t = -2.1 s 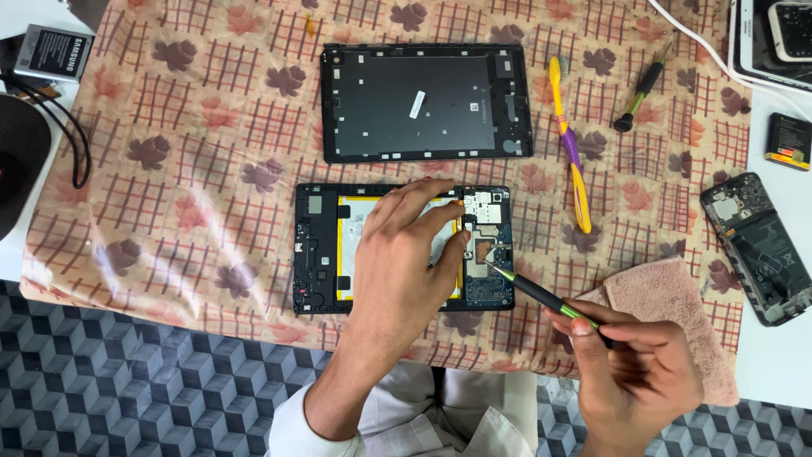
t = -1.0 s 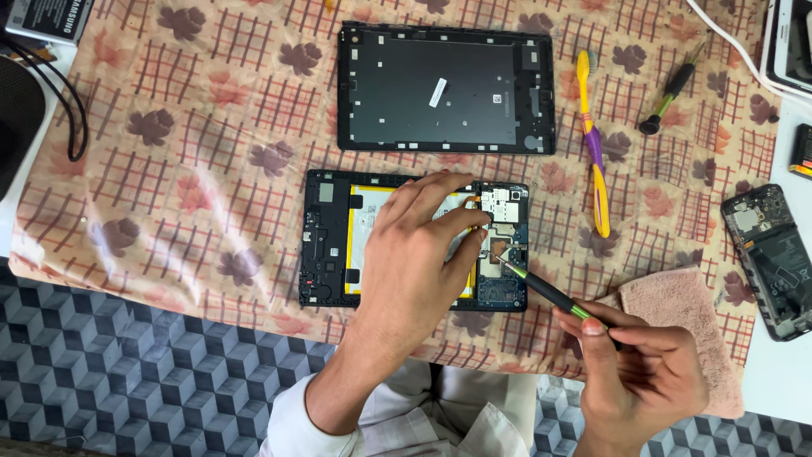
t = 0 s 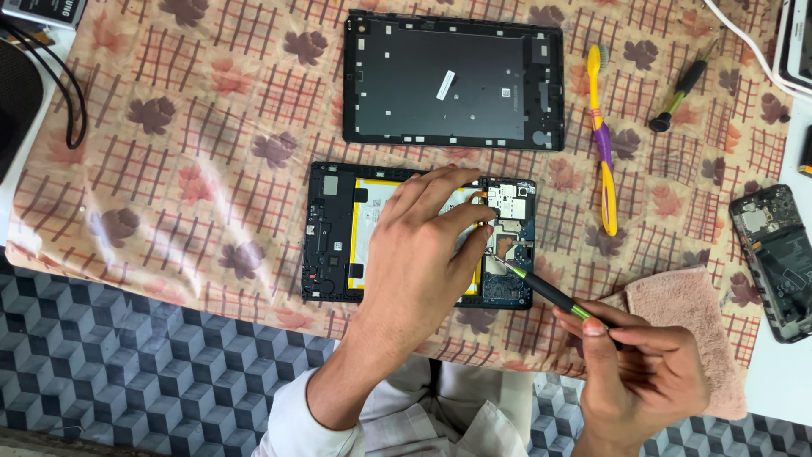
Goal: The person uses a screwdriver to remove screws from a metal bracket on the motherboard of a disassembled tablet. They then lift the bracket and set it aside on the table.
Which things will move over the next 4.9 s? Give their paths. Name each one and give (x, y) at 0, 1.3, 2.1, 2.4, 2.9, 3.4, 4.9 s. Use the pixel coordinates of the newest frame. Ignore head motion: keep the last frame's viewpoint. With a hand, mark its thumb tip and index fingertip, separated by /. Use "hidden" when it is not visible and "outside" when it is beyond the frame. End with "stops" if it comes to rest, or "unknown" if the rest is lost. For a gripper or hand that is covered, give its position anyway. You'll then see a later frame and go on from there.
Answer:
black and green precision screwdriver: (566, 303) (567, 307) (557, 311) (557, 310) (562, 311) (561, 311) (592, 287)
right hand: (599, 315)/(614, 333) (597, 321)/(616, 341) (584, 329)/(608, 346) (583, 329)/(605, 346) (591, 331)/(618, 346) (591, 328)/(618, 344) (644, 274)/(666, 268)

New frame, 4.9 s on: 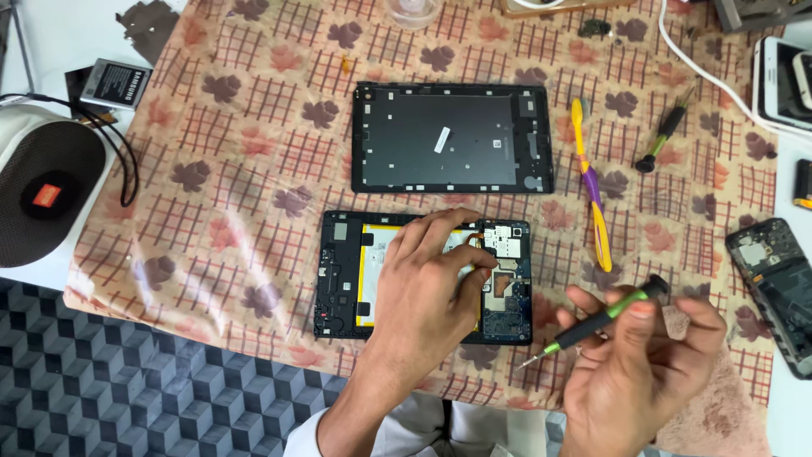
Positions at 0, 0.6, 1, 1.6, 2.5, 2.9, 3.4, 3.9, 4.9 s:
black and green precision screwdriver: (596, 322) (593, 302) (600, 300) (579, 299) (544, 272) (537, 274) (533, 285) (553, 257) (569, 262)
left hand: (479, 273)/(488, 267) (483, 268)/(486, 256) (484, 267)/(486, 256) (485, 268)/(487, 259) (486, 273)/(490, 258) (485, 278)/(488, 261) (485, 276)/(490, 259) (484, 272)/(487, 253) (489, 269)/(489, 251)
right hand: (644, 308)/(668, 302) (585, 319)/(639, 247) (571, 296)/(607, 279) (551, 296)/(583, 281) (522, 292)/(582, 245) (511, 291)/(586, 243) (515, 289)/(574, 249) (512, 278)/(600, 230) (536, 276)/(627, 249)

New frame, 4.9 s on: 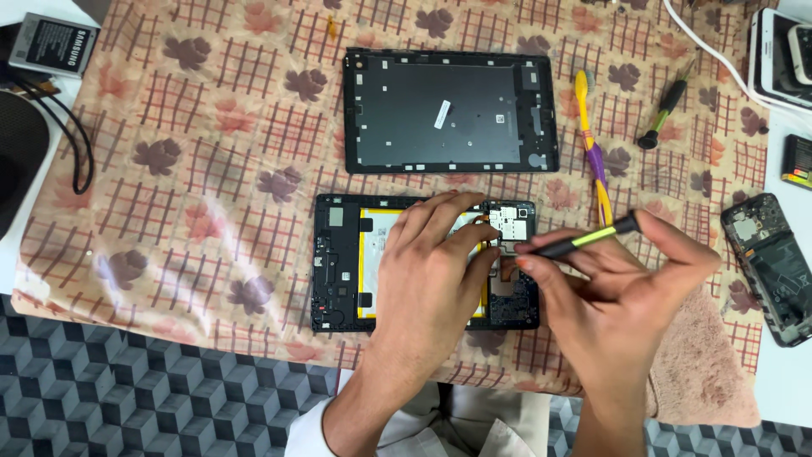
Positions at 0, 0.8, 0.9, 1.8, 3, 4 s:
black and green precision screwdriver: (574, 242) (577, 261) (569, 265) (537, 272) (542, 266) (515, 252)
left hand: (490, 251)/(489, 232) (489, 253)/(490, 238) (489, 253)/(490, 238) (486, 264)/(492, 236) (485, 263)/(488, 238) (464, 268)/(483, 217)
right hand: (538, 257)/(634, 229) (538, 261)/(633, 260) (534, 270)/(622, 264) (505, 285)/(577, 264) (517, 278)/(603, 237) (491, 274)/(539, 239)

